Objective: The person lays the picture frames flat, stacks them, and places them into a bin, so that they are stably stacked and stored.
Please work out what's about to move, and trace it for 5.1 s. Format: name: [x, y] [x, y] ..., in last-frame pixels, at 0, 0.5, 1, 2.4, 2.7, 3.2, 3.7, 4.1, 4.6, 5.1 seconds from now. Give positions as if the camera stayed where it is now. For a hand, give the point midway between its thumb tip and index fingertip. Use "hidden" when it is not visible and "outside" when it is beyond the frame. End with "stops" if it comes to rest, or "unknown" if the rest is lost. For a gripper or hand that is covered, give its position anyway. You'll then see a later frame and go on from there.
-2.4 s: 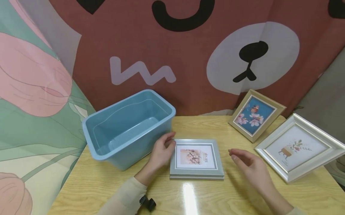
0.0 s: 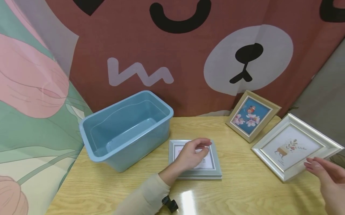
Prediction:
white picture frame with potted plant print: [291, 147] [291, 147] [291, 147] [295, 145] [289, 142] [277, 137] [262, 134] [253, 131] [241, 130] [231, 129]
left hand: [211, 145] [217, 147] [218, 148] [212, 145] [211, 144] [207, 142] [204, 141] [202, 139] [200, 138] [198, 138]
right hand: [317, 159] [330, 161] [328, 156] [332, 151] [328, 147] [315, 142] [297, 135] [286, 131] [273, 127] [262, 126]

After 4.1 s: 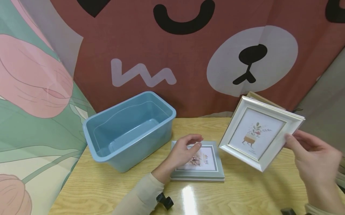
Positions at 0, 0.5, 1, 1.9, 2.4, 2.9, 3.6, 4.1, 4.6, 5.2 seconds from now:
white picture frame with potted plant print: [256, 133] [244, 132] [234, 131] [223, 132] [217, 132] [212, 134] [210, 135] [208, 136] [209, 135] [210, 132]
left hand: [204, 141] [203, 140] [201, 139] [196, 137] [193, 137] [189, 138] [189, 140] [189, 141] [189, 141] [189, 152]
right hand: [291, 133] [277, 129] [265, 128] [253, 125] [246, 124] [241, 124] [238, 125] [236, 125] [237, 125] [237, 122]

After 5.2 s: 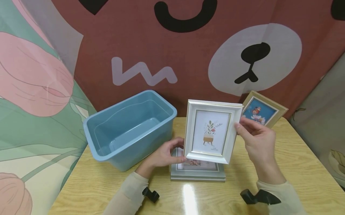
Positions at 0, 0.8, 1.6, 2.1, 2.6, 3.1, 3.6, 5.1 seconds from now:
white picture frame with potted plant print: [211, 131] [211, 131] [209, 131] [208, 133] [206, 134] [206, 135] [204, 137] [201, 142]
left hand: [190, 151] [189, 154] [185, 151] [179, 148] [175, 145] [175, 142] [171, 139] [172, 134]
right hand: [239, 122] [238, 121] [239, 120] [244, 119] [243, 125] [244, 130] [242, 137] [237, 155]

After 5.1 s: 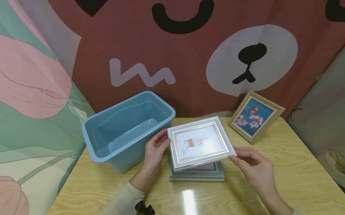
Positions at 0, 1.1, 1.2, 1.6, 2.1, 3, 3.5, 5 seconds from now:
white picture frame with potted plant print: [199, 143] [197, 149] [197, 149] [196, 152] stops
left hand: [170, 135] [174, 137] [174, 137] [173, 141] [173, 142] [172, 141] [175, 138] [194, 132]
right hand: [235, 155] [228, 167] [227, 167] [225, 171] [224, 173] [240, 151] [254, 132] [283, 119]

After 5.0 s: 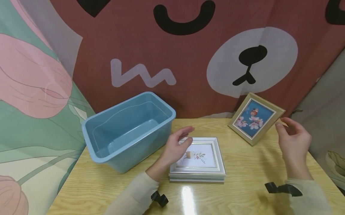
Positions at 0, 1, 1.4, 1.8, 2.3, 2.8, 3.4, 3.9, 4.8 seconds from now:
wooden picture frame with blue blossom print: [254, 118] [254, 118] [255, 119] [258, 117] [258, 115] [255, 113] [247, 115] [238, 117] [216, 123]
right hand: [283, 120] [278, 117] [278, 118] [284, 115] [286, 111] [286, 108] [278, 106] [268, 107] [243, 109]

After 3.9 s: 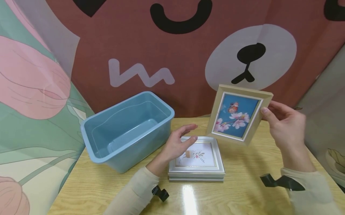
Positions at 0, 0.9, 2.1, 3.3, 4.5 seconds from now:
wooden picture frame with blue blossom print: [236, 115] [214, 122] [208, 125] [209, 124] [203, 133]
left hand: [199, 131] [196, 128] [194, 134] [187, 145] [171, 140]
right hand: [267, 105] [241, 107] [235, 110] [238, 107] [239, 125]

